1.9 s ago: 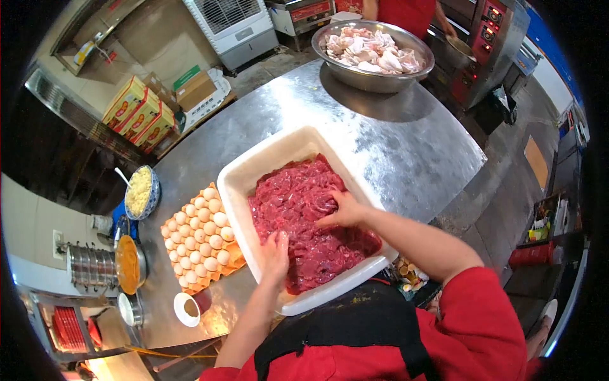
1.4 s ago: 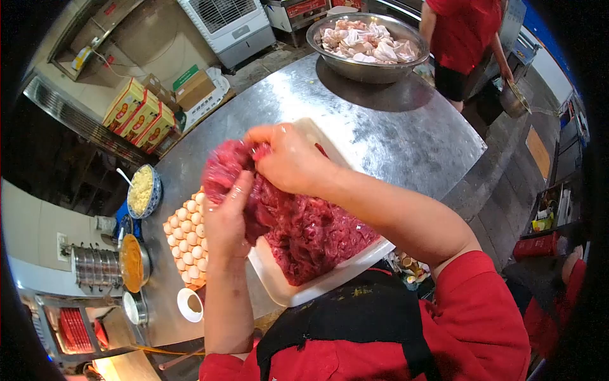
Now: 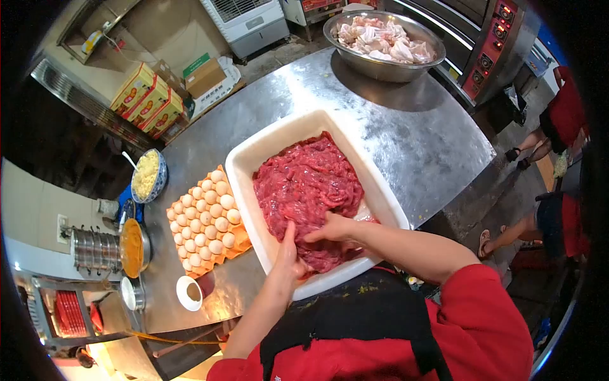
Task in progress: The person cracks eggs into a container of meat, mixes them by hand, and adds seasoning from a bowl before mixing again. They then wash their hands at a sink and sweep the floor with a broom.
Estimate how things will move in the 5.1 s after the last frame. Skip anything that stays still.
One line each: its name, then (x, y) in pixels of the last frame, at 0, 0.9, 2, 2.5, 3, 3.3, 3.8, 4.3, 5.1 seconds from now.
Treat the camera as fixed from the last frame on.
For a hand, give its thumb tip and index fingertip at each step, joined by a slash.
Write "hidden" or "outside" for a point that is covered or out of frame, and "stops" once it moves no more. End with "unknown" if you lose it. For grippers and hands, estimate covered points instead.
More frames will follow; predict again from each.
sliced raw red meat: (308, 198) (307, 195) (306, 210) (316, 206) (324, 208) (316, 210) (317, 217) (307, 202) (292, 191)
left hand: (293, 222)/(302, 226) (298, 206)/(311, 206) (275, 199)/(285, 192) (285, 205)/(267, 191) (284, 209)/(286, 194) (285, 200)/(265, 152) (302, 195)/(308, 193) (304, 232)/(297, 208) (264, 159)/(266, 143)
right hand: (303, 241)/(324, 218) (301, 217)/(300, 205) (277, 208)/(269, 184) (302, 167)/(306, 146) (300, 196)/(292, 182) (313, 189)/(295, 156) (300, 213)/(295, 198) (313, 228)/(295, 203) (273, 140)/(265, 134)

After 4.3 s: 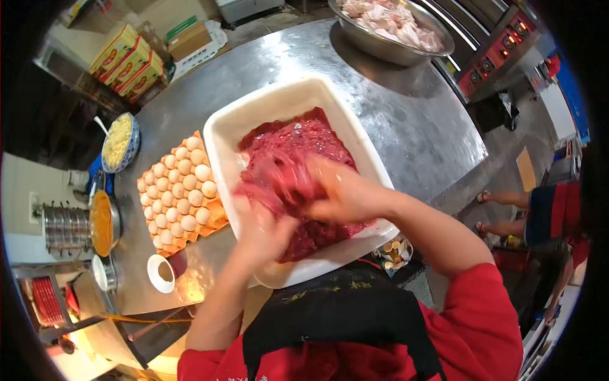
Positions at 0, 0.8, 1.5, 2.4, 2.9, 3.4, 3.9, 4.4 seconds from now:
sliced raw red meat: (300, 181) (289, 170) (293, 185) (281, 189) (291, 171) (276, 184) (291, 159) (294, 153)
left hand: (294, 215)/(287, 187) (258, 127)/(261, 108) (275, 154)/(287, 153) (281, 171)/(296, 168) (300, 217)/(288, 205) (275, 223)/(266, 218) (270, 215)/(263, 215) (266, 222)/(259, 223)
right hand: (307, 213)/(288, 182) (273, 104)/(262, 96) (285, 161)/(285, 164) (290, 169)/(285, 162) (300, 132)/(293, 123) (337, 215)/(322, 211) (253, 155)/(252, 148) (326, 151)/(316, 143)

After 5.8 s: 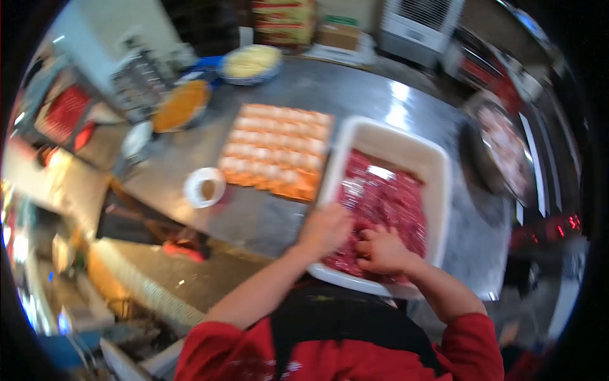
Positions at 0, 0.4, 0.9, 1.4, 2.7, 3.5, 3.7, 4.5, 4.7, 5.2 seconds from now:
sliced raw red meat: (383, 210) (373, 218) (375, 219) (376, 220) (375, 212) (381, 208) (381, 208) (381, 208) (381, 208) (369, 217)
small white and red seasoning bowl: (206, 189) (206, 189) (206, 189) (206, 189) (206, 187) (257, 169) (346, 186) (388, 199) (321, 168) (234, 205)
left hand: (351, 221)/(349, 218) (351, 219)/(349, 218) (350, 221)/(351, 216) (345, 220)/(348, 214) (202, 204)/(211, 207) (244, 189)/(240, 169) (314, 195)/(320, 163) (358, 199)/(365, 178) (296, 182)/(297, 160) (227, 221)/(220, 209)
right hand: (364, 260)/(362, 247) (384, 173)/(393, 159) (391, 271)/(392, 257) (418, 186)/(422, 177) (369, 270)/(365, 255) (385, 254)/(381, 244) (402, 242)/(401, 234) (397, 220)/(393, 209) (407, 232)/(403, 223) (398, 190)/(395, 185)

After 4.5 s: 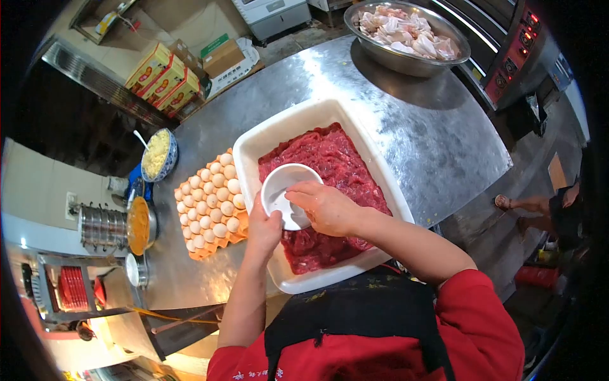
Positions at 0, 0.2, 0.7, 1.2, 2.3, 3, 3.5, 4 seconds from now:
sliced raw red meat: (328, 176) (328, 176) (320, 202) (316, 195) (320, 197) (316, 198) (320, 200) (314, 193)
small white and red seasoning bowl: (290, 194) (221, 217) (218, 274) (211, 269) stops
left hand: (271, 212)/(267, 188) (218, 237)/(210, 220) (221, 287)/(214, 281) (265, 216)/(250, 211) stops
right hand: (309, 207)/(297, 201) (339, 203)/(330, 198) (321, 162)/(316, 160) (310, 259)/(301, 238) (305, 167)/(296, 149) (300, 169)/(296, 143) (347, 196)/(339, 189) (307, 243)/(296, 230)

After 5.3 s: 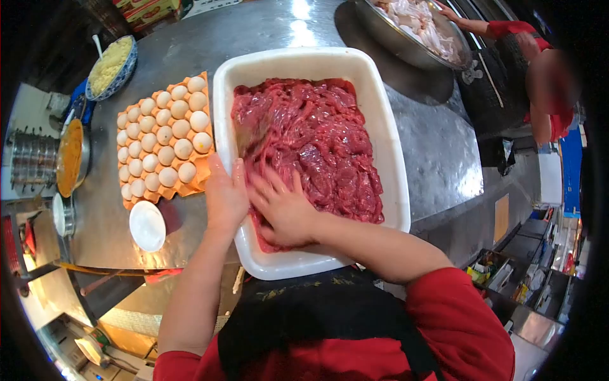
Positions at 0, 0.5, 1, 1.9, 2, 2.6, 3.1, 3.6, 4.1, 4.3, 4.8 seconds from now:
sliced raw red meat: (309, 157) (304, 162) (294, 153) (305, 155) (305, 156) (305, 153) (301, 162) (303, 161) (304, 164) (302, 167) (312, 159)
right hand: (272, 220)/(260, 189) (335, 141)/(338, 110) (283, 190)/(289, 167) (263, 182)/(252, 158) (279, 211)/(265, 195) (266, 190)/(255, 167) (311, 126)/(300, 90) (351, 176)/(343, 157) (312, 218)/(300, 201) (345, 155)/(338, 144) (274, 227)/(270, 212)

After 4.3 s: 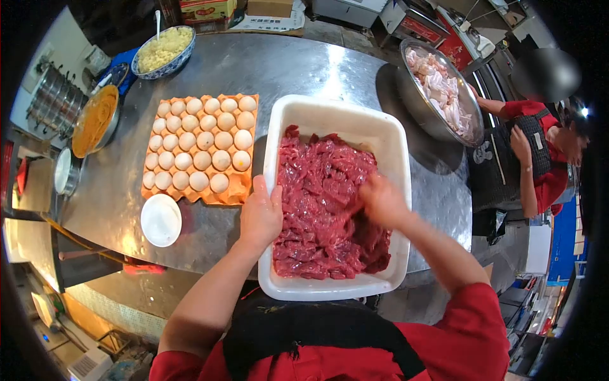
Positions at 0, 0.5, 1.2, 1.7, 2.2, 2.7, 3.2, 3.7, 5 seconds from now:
sliced raw red meat: (325, 208) (337, 203) (331, 202) (328, 204) (330, 201) (325, 200) (324, 205) (327, 203) (330, 205)
right hand: (365, 205)/(361, 195) (291, 254)/(289, 240) (306, 238)/(301, 214) (344, 229)/(335, 225) (360, 146)/(351, 143) (302, 234)/(310, 221) (299, 177)/(310, 160) (356, 174)/(357, 151) (349, 237)/(354, 223)

